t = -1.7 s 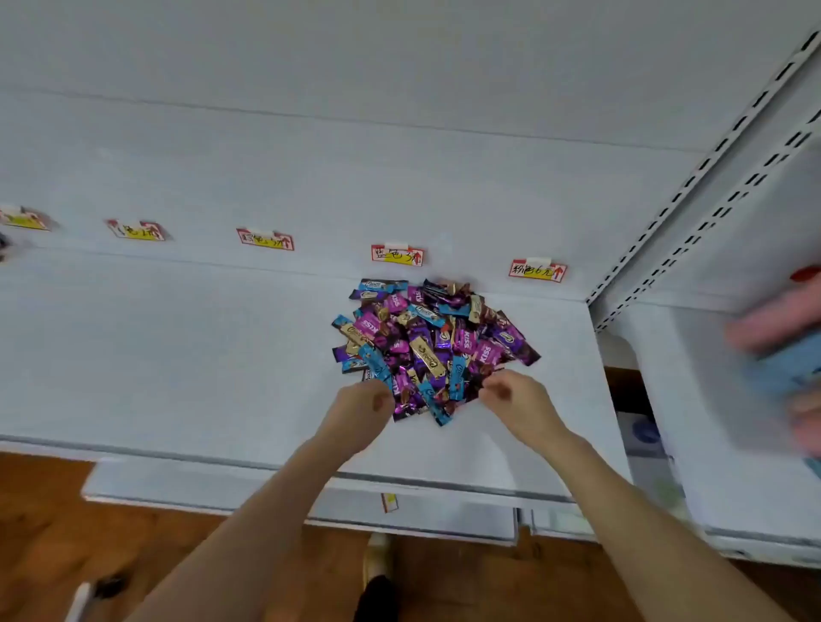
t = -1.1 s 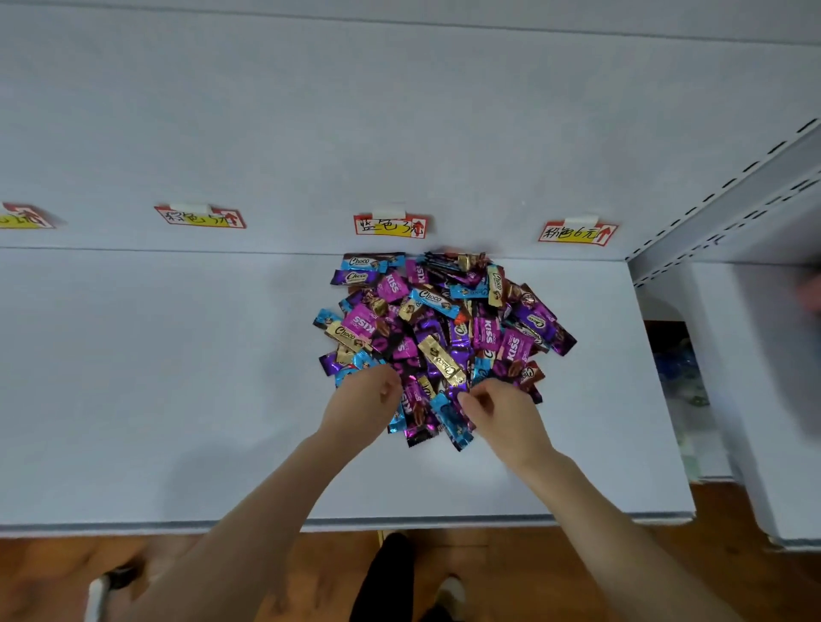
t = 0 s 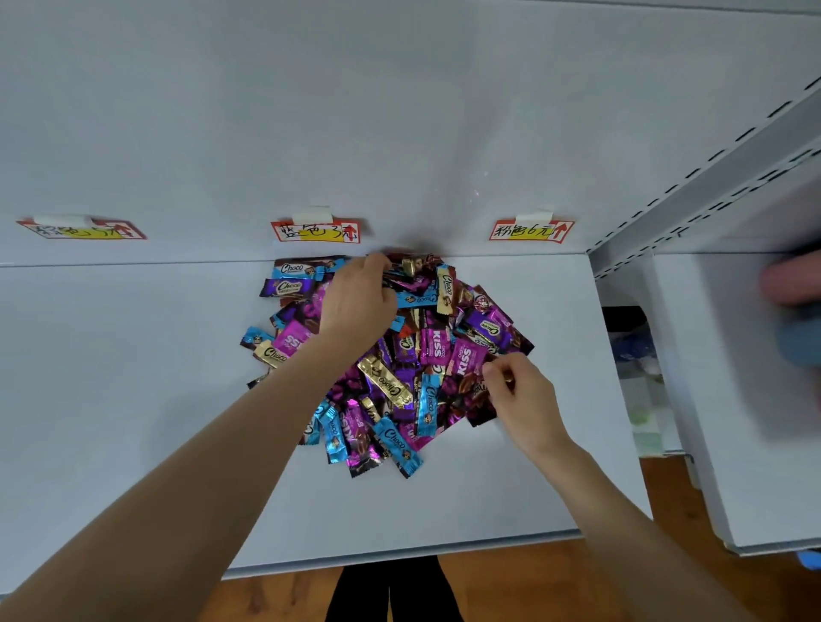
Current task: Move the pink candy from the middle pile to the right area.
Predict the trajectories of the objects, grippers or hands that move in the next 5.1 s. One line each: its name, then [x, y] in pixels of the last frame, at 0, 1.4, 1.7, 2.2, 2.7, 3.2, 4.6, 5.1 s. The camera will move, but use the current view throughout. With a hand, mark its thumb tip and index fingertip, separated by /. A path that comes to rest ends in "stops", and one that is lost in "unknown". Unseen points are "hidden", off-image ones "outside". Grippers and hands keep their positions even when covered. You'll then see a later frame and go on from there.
red and gold twist-wrapped candy: [505, 380] outside hidden hidden hidden outside outside hidden
left hand: [379, 278]/[381, 258] outside outside outside outside outside outside [70, 568]/[120, 499]
right hand: [486, 360]/[487, 371] [98, 390]/[126, 356] outside outside outside outside outside/[63, 441] outside/[407, 586]

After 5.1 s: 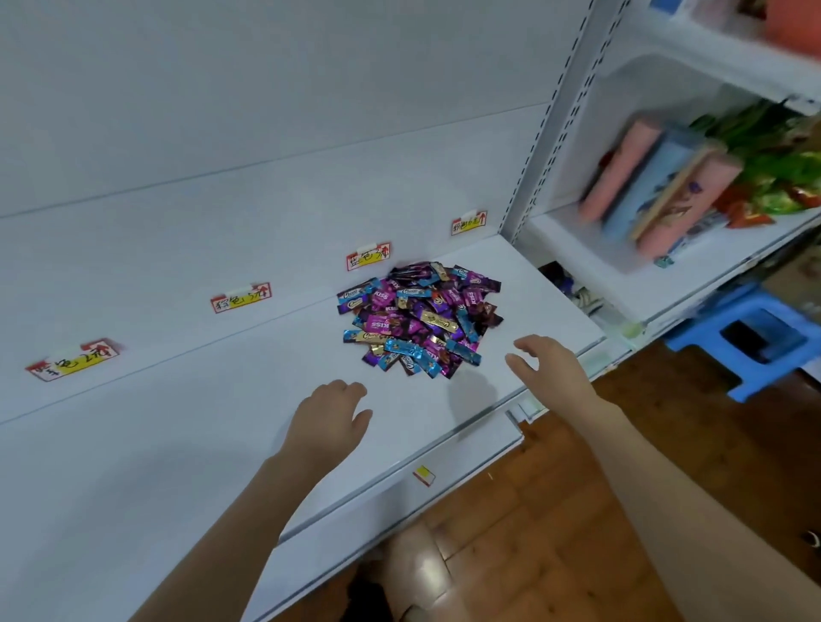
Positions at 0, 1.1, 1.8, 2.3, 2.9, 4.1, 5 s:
bunch of pink KISS candies: [472, 299] [471, 291] [516, 281] [483, 268] [479, 266] [448, 267] [393, 291]
bunch of pink KISS candies: hidden [453, 296] [454, 295] [445, 299] [411, 310] hidden [365, 328]
left hand: [370, 396]/[367, 375] [422, 315]/[413, 318] [462, 288]/[435, 292] [454, 300]/[449, 302] [417, 300]/[418, 303] [387, 296]/[376, 301] [375, 320]/[367, 327]
right hand: [508, 352]/[515, 337] [463, 292]/[478, 291] [508, 283]/[513, 284] [473, 278]/[479, 277] [465, 281]/[470, 279] [439, 279]/[437, 275] [386, 303]/[389, 297]

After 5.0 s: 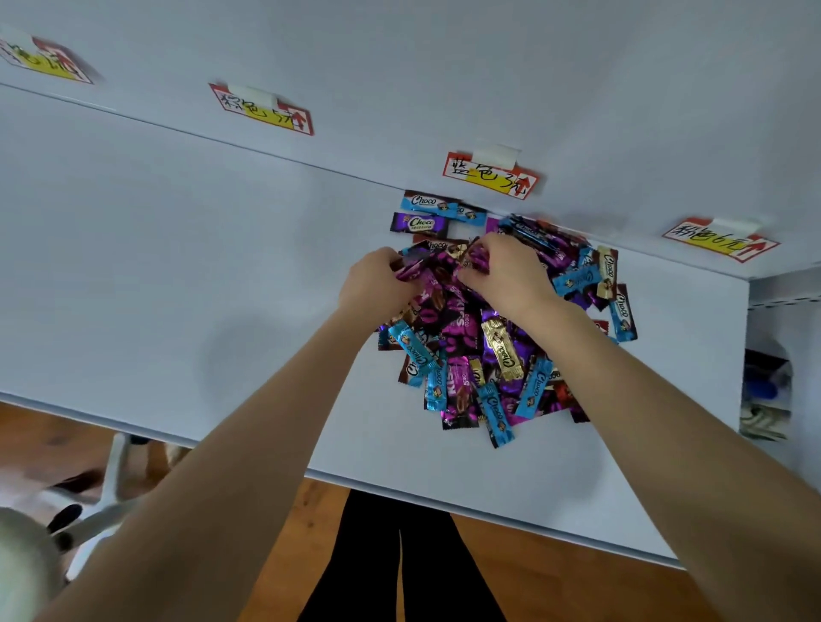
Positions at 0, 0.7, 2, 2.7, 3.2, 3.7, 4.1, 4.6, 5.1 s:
bunch of pink KISS candies: [477, 257] [512, 239] [677, 402] [690, 427] stops
bunch of pink KISS candies: [413, 267] [382, 262] [695, 312] [692, 320] stops
bunch of pink KISS candies: hidden hidden hidden [464, 397] [464, 397] [446, 382] [431, 370] [442, 328] [463, 306]
bunch of pink KISS candies: hidden hidden hidden hidden [457, 310] [457, 310] [464, 310] [568, 342] [589, 390]
left hand: [425, 274]/[407, 274] [386, 272]/[386, 247] [698, 337]/[691, 298] [494, 312]/[491, 294] [464, 375]/[436, 366] [445, 378]/[430, 373] [418, 375]/[418, 353] [431, 331]/[426, 327] [484, 329]/[441, 295]
right hand: [456, 263]/[472, 255] [479, 242]/[490, 225] [650, 405]/[693, 379] [673, 321]/[675, 299] [542, 322]/[541, 304] [433, 315]/[467, 297] [487, 305]/[483, 294] [592, 351]/[584, 331] [591, 408]/[592, 359]

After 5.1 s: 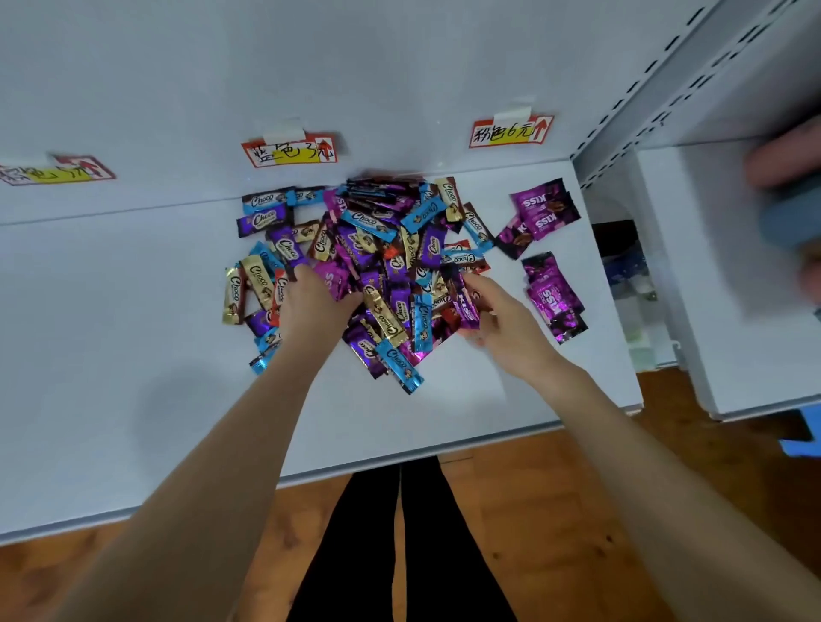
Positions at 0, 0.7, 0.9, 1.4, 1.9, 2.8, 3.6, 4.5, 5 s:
bunch of pink KISS candies: [331, 278] [298, 268] [315, 243] [332, 237] [312, 244] [304, 282] [335, 265] [573, 186] [565, 220]
bunch of pink KISS candies: [464, 303] [441, 303] [459, 297] [449, 319] [446, 315] [430, 332] [467, 316] [576, 303] [569, 304]
left hand: [360, 290]/[311, 277] [320, 289]/[310, 292] [344, 259]/[326, 265] [360, 258]/[343, 257] [345, 260]/[336, 263] [328, 296]/[321, 300] [356, 285]/[344, 286] [577, 212]/[559, 185] [567, 234]/[551, 193]
right hand: [468, 316]/[454, 275] [428, 319]/[437, 303] [452, 312]/[456, 307] [436, 338]/[443, 329] [438, 326]/[449, 330] [421, 331]/[442, 328] [452, 334]/[473, 308] [553, 323]/[570, 299] [540, 327]/[569, 295]

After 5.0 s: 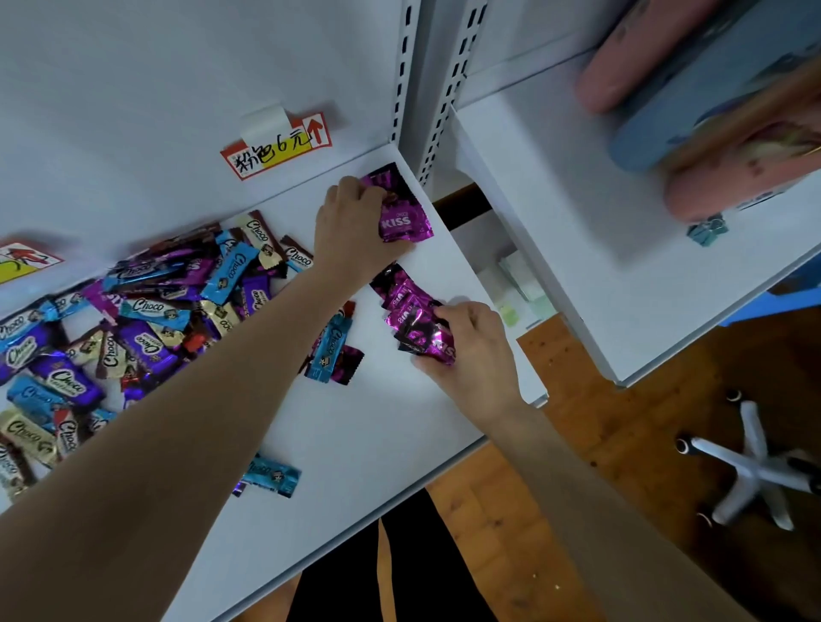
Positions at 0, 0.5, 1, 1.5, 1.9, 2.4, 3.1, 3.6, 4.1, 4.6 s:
bunch of pink KISS candies: [425, 330] [415, 336] [377, 370] [320, 419] stops
bunch of pink KISS candies: [100, 299] [100, 299] [100, 299] [100, 299] [100, 299] [97, 295] [8, 396] [23, 428] [59, 406] [254, 363]
bunch of pink KISS candies: hidden hidden hidden hidden [176, 275] [174, 274] [196, 276] [175, 256] [174, 248] [334, 296]
left hand: [411, 235]/[380, 191] [361, 211]/[358, 196] [180, 354]/[188, 347] [44, 406]/[61, 385] [66, 312]/[87, 321] [116, 301]/[99, 310] [50, 393]/[24, 392] [63, 415]/[39, 421] [100, 394]/[81, 396] [282, 368]/[237, 355]
right hand: [414, 353]/[436, 303] [425, 341]/[429, 318] [315, 341]/[315, 331] [201, 342]/[213, 343] [169, 270]/[175, 244] [181, 259]/[186, 258] [208, 254]/[193, 259] [166, 256]/[174, 244] [184, 242]/[197, 241] [302, 304]/[339, 293]

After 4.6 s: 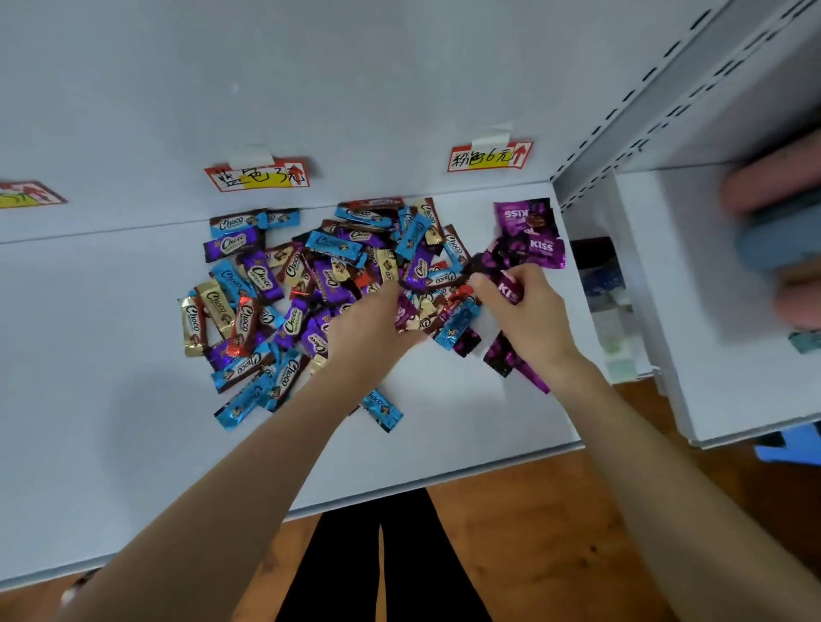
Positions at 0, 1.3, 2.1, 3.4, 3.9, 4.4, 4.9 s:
bunch of pink KISS candies: [405, 312] [387, 258] [390, 278] [287, 271] [292, 276] [285, 273] [268, 271]
bunch of pink KISS candies: [499, 280] [484, 348] [469, 306] [421, 253] [421, 249] [418, 251] [380, 252]
left hand: [424, 324]/[394, 301] [399, 270]/[388, 249] [392, 292]/[401, 260] [318, 268]/[292, 265] [322, 276]/[300, 269] [316, 271]/[290, 270] [302, 266]/[278, 265]
right hand: [472, 277]/[494, 280] [485, 327]/[486, 328] [479, 292]/[479, 294] [414, 243]/[431, 237] [413, 242]/[425, 232] [421, 240]/[417, 240] [392, 247]/[389, 246]

